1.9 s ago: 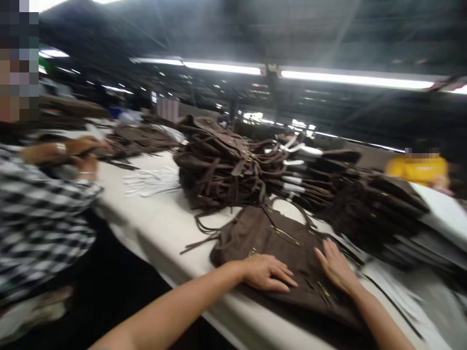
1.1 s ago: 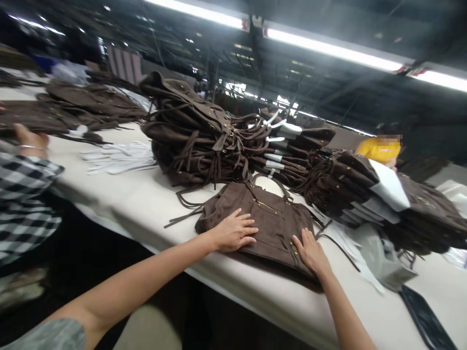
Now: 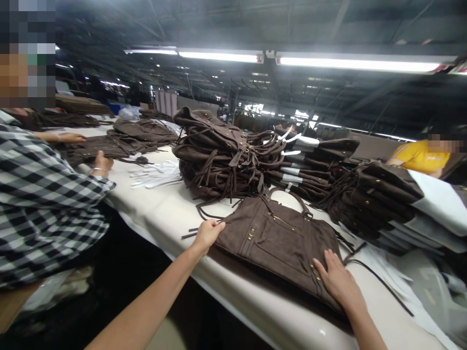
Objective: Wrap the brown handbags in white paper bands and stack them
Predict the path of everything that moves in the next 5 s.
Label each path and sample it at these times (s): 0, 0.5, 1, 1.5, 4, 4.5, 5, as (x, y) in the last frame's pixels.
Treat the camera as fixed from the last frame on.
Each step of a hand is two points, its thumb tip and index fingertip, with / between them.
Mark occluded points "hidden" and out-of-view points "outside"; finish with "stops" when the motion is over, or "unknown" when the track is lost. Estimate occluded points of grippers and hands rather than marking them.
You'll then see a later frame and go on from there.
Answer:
brown suede handbag: (277, 245) (277, 246) (275, 246) (273, 246) (283, 235) (277, 236) (270, 236)
left hand: (223, 223)/(219, 232) (227, 225)/(240, 221) (235, 232)/(238, 228) (249, 225)/(251, 218) unknown
right hand: (317, 261)/(326, 253) (316, 262)/(327, 253) (317, 262)/(327, 253) (317, 262)/(326, 253) outside outside outside

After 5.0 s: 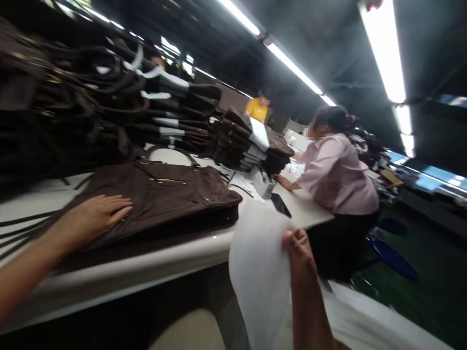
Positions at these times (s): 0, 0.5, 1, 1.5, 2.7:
brown suede handbag: (153, 202) (163, 200) (158, 202) (161, 200) (147, 202)
white paper band: (259, 267) (193, 273) (224, 254) (214, 257) (214, 255)
left hand: (137, 209)/(137, 206) (133, 237)/(152, 223) (134, 238)/(153, 230) (140, 236)/(163, 227) (155, 218)/(171, 207)
right hand: (286, 232)/(279, 232) (205, 235)/(204, 232) (223, 202)/(223, 207) (219, 214)/(218, 218) (225, 208)/(222, 213)

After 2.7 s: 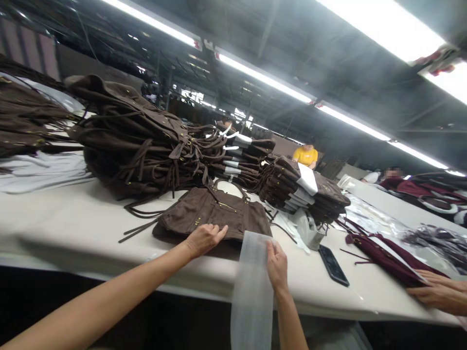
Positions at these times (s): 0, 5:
brown suede handbag: (213, 219) (215, 254)
left hand: (216, 233)/(227, 228) (181, 247)/(175, 231)

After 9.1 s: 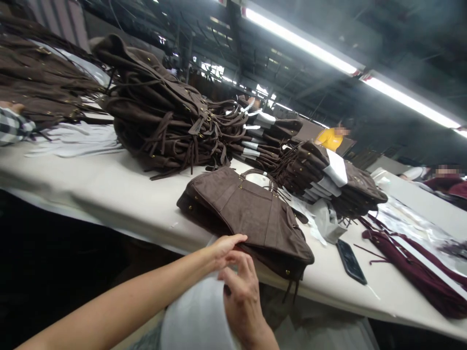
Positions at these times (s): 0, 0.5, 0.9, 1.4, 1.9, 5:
brown suede handbag: (247, 222) (244, 218) (241, 217) (239, 215) (240, 213) (194, 188)
white paper band: (197, 316) (254, 217) (263, 211) (254, 206) (243, 212) hidden
left hand: (247, 234)/(247, 246) (230, 239)/(229, 239) unknown
right hand: (230, 276)/(216, 269) (236, 251)/(234, 254) (246, 241)/(240, 243) (254, 218)/(253, 227) (248, 221)/(248, 225) unknown

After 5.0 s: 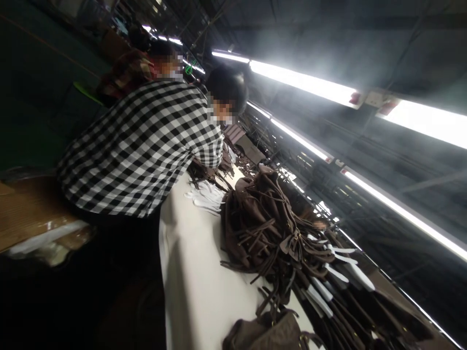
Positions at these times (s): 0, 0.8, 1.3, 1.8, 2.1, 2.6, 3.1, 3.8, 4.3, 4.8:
brown suede handbag: (266, 333) outside outside outside outside outside outside outside outside outside

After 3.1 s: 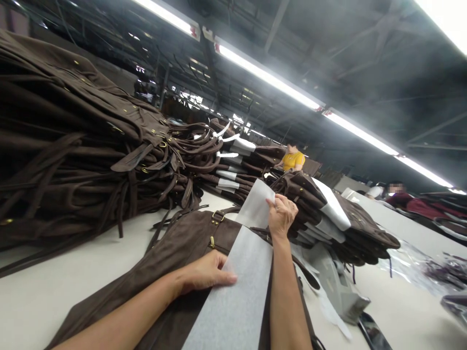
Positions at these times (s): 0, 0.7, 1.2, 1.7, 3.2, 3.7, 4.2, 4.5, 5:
brown suede handbag: (201, 287) (203, 260) (207, 273) (204, 307) (208, 311) (208, 310) (197, 343) (204, 336) (205, 335)
white paper band: (241, 277) (252, 258) (238, 268) (220, 318) (220, 316) (219, 317) (211, 341) (211, 343) (211, 336)
left hand: (240, 282)/(226, 284) (239, 283)/(228, 284) (228, 266)/(219, 267) (229, 265)/(221, 267) (237, 252)/(234, 257) (236, 254)/(229, 261) (230, 240)/(222, 251) (237, 245)/(231, 253) (232, 241)/(234, 247)
right hand: (271, 198)/(271, 203) (303, 192)/(302, 194) (272, 196)/(272, 199) (256, 288)/(244, 279) (247, 299)/(242, 308) (262, 295)/(244, 297) outside/(233, 325) (243, 304)/(241, 321) (236, 293)/(234, 298)

